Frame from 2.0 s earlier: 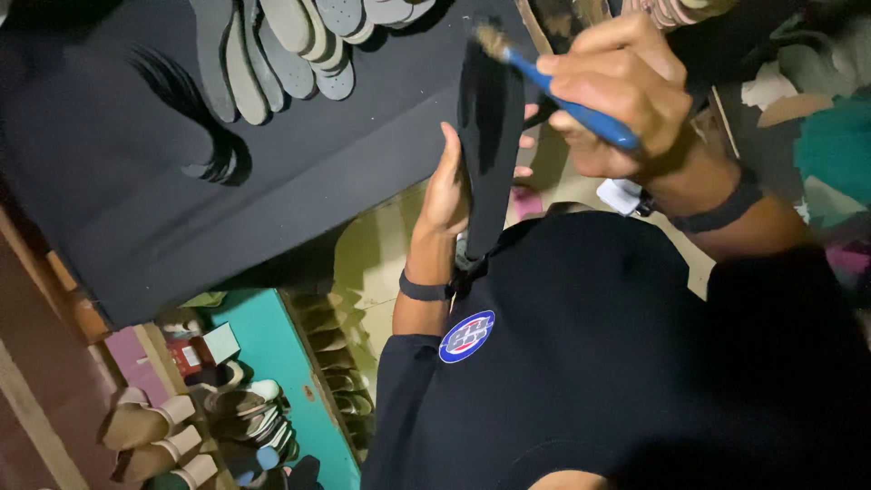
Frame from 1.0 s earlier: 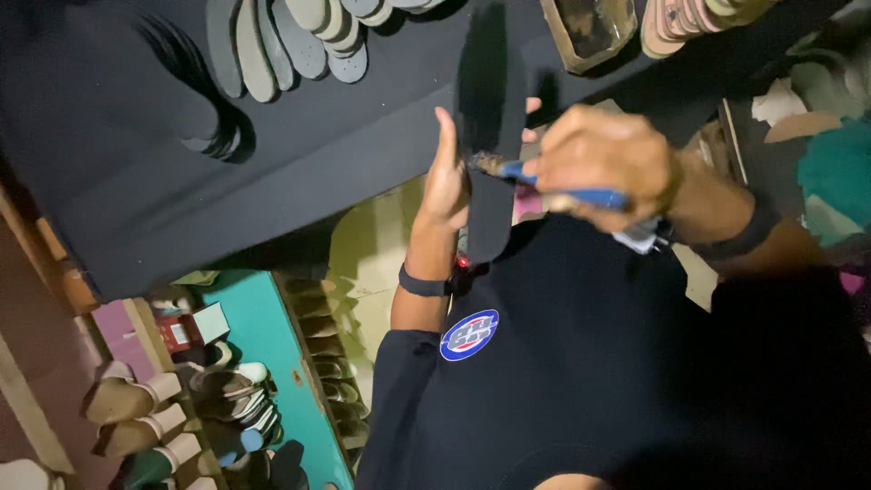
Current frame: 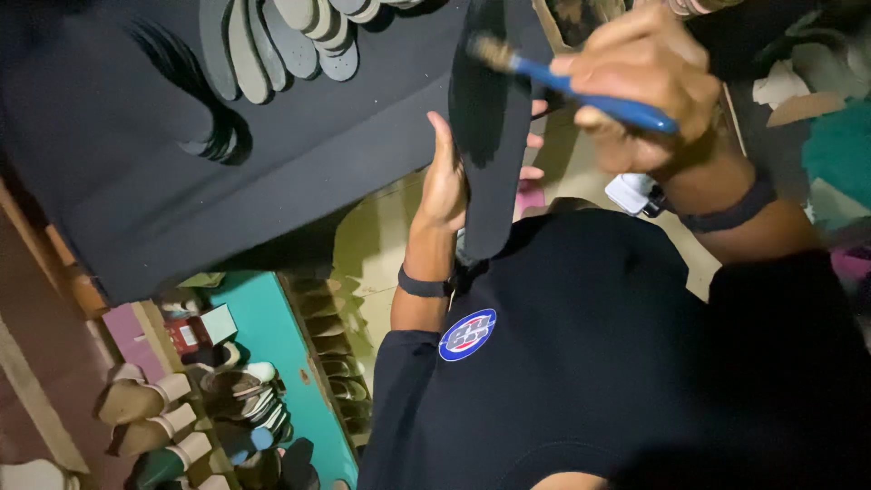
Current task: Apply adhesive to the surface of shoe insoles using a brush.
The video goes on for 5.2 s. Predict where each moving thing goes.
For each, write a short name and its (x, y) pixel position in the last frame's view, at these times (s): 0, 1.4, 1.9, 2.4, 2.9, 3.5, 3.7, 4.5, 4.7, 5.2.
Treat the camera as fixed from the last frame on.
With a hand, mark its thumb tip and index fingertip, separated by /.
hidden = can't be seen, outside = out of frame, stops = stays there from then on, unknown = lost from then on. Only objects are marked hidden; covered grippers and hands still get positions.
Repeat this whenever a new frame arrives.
blue-handled glue brush: (572, 87) (581, 81) (569, 144) (559, 101) (536, 151) (572, 87) (527, 184) (538, 191) (557, 124) (552, 195)
black shoe insole: (490, 125) (481, 115) (482, 114) (486, 116) (482, 96) (486, 103) (462, 99) (466, 104) (478, 100) (465, 92)
left hand: (427, 114)/(520, 98) (414, 107)/(509, 82) (416, 100)/(503, 73) (430, 101)/(515, 87) (439, 91)/(503, 51) (437, 97)/(515, 68) (409, 89)/(486, 46) (413, 82)/(491, 41) (424, 85)/(502, 44) (406, 77)/(482, 26)
right hand: (567, 134)/(574, 94) (564, 126)/(579, 85) (556, 171)/(565, 142) (547, 130)/(564, 97) (528, 182)/(536, 162) (567, 135)/(575, 98) (529, 212)/(528, 189) (541, 219)/(534, 195) (562, 160)/(560, 126) (549, 216)/(545, 190)

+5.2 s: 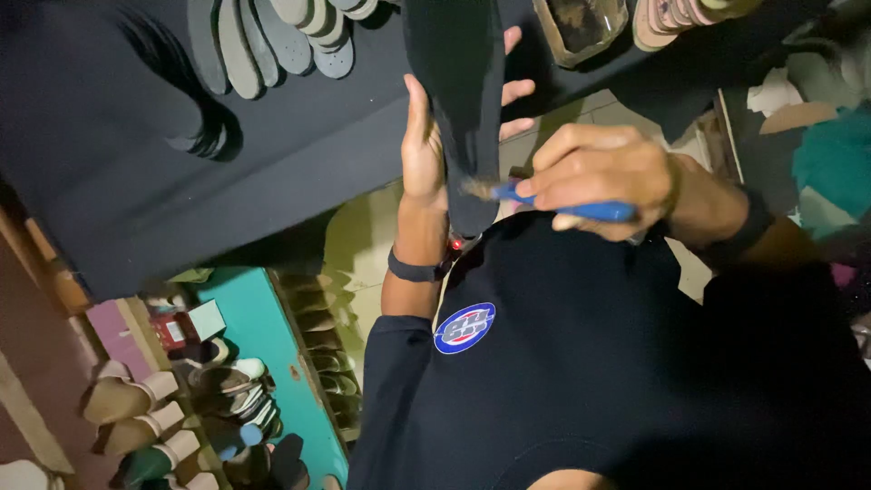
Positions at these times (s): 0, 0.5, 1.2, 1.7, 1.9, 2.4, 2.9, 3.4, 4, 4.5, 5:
blue-handled glue brush: (548, 201) (565, 124) (560, 122) (604, 116) (589, 92) (561, 183) (536, 178) (577, 120) (556, 121) (576, 217) (552, 201)
black shoe insole: (461, 93) (483, 92) (473, 88) (474, 96) (476, 102) (458, 108) (446, 107) (467, 99) (479, 90) (470, 81) (452, 84)
left hand: (401, 76)/(480, 25) (422, 72)/(503, 31) (413, 76)/(491, 30) (414, 84)/(498, 34) (420, 92)/(511, 62) (395, 103)/(473, 48) (383, 104)/(459, 47) (411, 93)/(489, 56) (436, 94)/(506, 51) (414, 82)/(491, 31) (399, 88)/(474, 44)
right hand: (545, 223)/(542, 197) (562, 168)/(575, 137) (558, 172)/(574, 140) (601, 140)/(607, 109) (584, 138)/(610, 95) (559, 202)/(560, 177) (530, 201)/(537, 179) (569, 158)/(579, 117) (546, 153)/(563, 120) (574, 241)/(575, 211) (559, 237)/(569, 209)

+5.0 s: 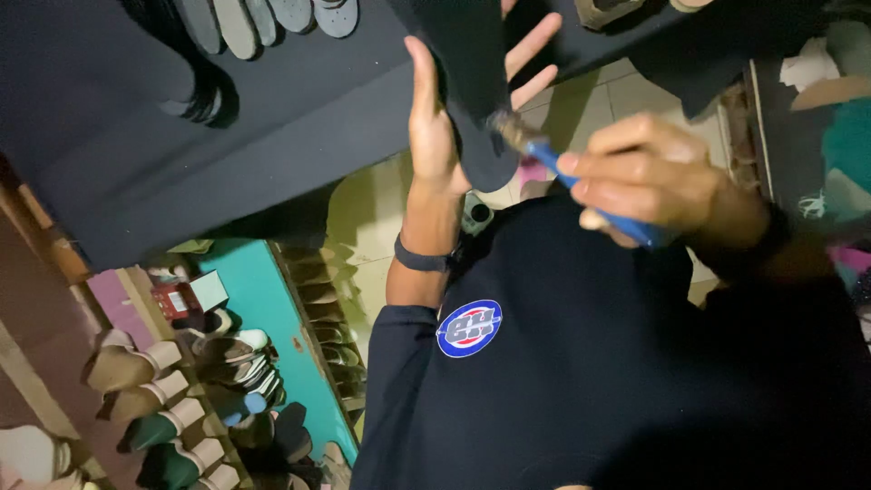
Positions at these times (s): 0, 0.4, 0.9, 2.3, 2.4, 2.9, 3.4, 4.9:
blue-handled glue brush: (570, 180) (627, 126) (596, 161) (260, 250) (274, 274) (251, 255) (291, 242) (315, 312)
black shoe insole: (465, 46) (481, 58) (460, 57) (220, 155) (206, 160) (197, 174) (197, 182) (193, 163)
left hand: (406, 49)/(492, 0) (418, 67)/(503, 16) (405, 74)/(486, 24) (182, 158)/(227, 122) (166, 163)/(208, 129) (161, 174)/(191, 147) (157, 178)/(182, 156) (158, 168)/(175, 136)
right hand: (576, 219)/(589, 189) (621, 165)/(626, 131) (594, 183)/(584, 154) (277, 284)/(267, 260) (284, 299)/(272, 281) (264, 294)/(260, 267) (303, 281)/(299, 250) (321, 333)/(318, 310)

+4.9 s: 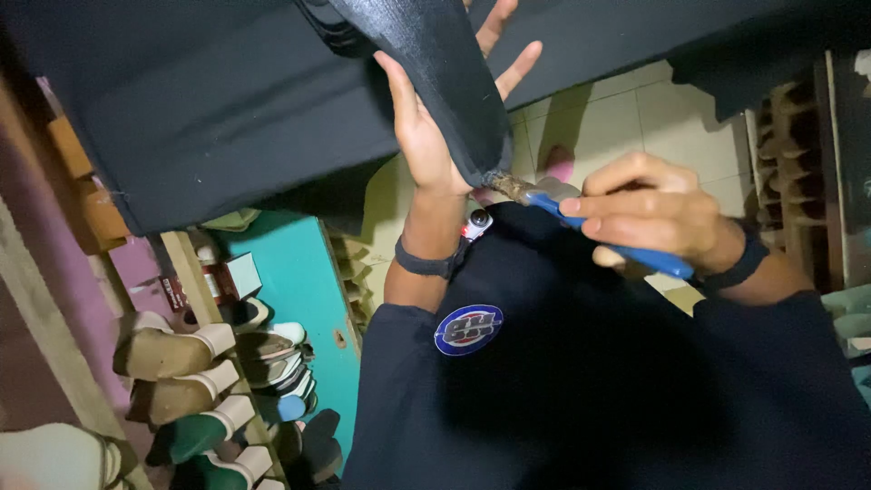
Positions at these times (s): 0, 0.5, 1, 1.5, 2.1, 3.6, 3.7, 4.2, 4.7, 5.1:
blue-handled glue brush: (587, 225) (615, 190) (842, 34) outside outside hidden hidden hidden hidden hidden
black shoe insole: (435, 49) (459, 40) (499, 8) outside outside outside outside outside outside outside
left hand: (376, 58)/(445, 4) (406, 60)/outside (451, 49)/outside (589, 19)/outside outside outside outside outside outside outside
right hand: (591, 250)/(596, 219) (638, 221)/(639, 186) outside outside outside outside outside outside outside outside

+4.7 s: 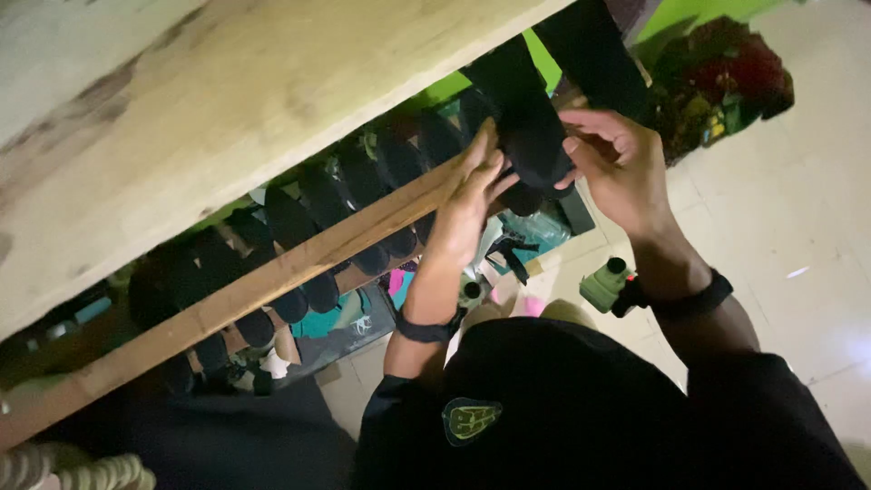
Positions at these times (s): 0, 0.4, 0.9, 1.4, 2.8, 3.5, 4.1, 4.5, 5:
black shoe insole: (514, 93) (539, 87) (549, 79) (513, 112) hidden hidden hidden hidden hidden
left hand: (492, 155)/(492, 120) (510, 153)/(483, 109) (550, 164)/(505, 126) (451, 362)/(428, 329) outside outside outside outside outside
right hand: (567, 144)/(560, 118) (571, 170)/(571, 123) (585, 174)/(585, 128) (509, 304)/(497, 286) outside outside outside outside outside

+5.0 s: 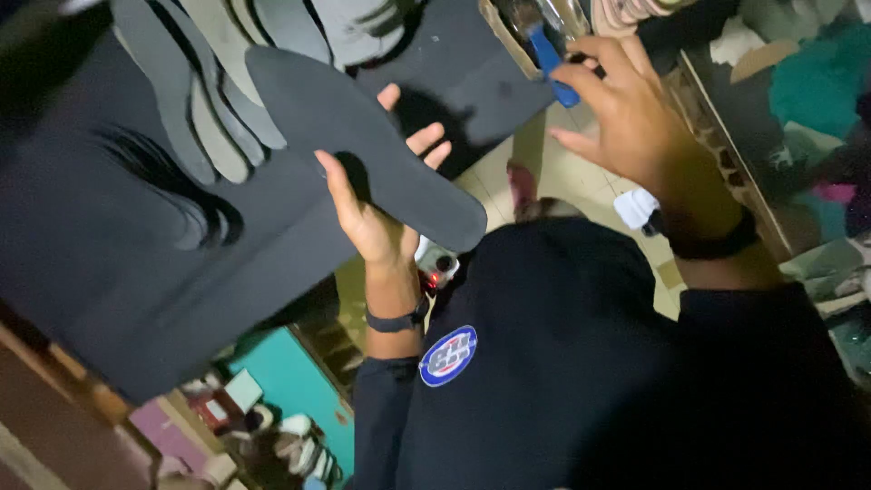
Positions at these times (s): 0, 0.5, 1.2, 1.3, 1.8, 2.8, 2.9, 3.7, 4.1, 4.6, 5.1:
blue-handled glue brush: (546, 54) (556, 55) (628, 55) (632, 47) (639, 47) (638, 48) (646, 46) (672, 119) (633, 210) (608, 204) (677, 115)
black shoe insole: (365, 147) (424, 156) (457, 153) (457, 146) (471, 143) (489, 138) (490, 137) (524, 149) (505, 146) stops
left hand: (318, 162)/(369, 96) (372, 166)/(412, 100) (397, 167)/(452, 102) (398, 166)/(460, 101) (411, 157)/(477, 98) (429, 147)/(503, 98) (431, 148)/(504, 98) (467, 146)/(545, 108) (445, 150)/(532, 113) stops
right hand: (551, 141)/(552, 84) (565, 90)/(542, 71) (632, 56)/(631, 40) (642, 55)/(640, 37) (651, 56)/(647, 37) (644, 49)/(655, 30) (645, 50)/(657, 33) (633, 136)/(653, 115) (614, 203)/(618, 183) (576, 216)/(584, 200) (655, 115)/(660, 78)

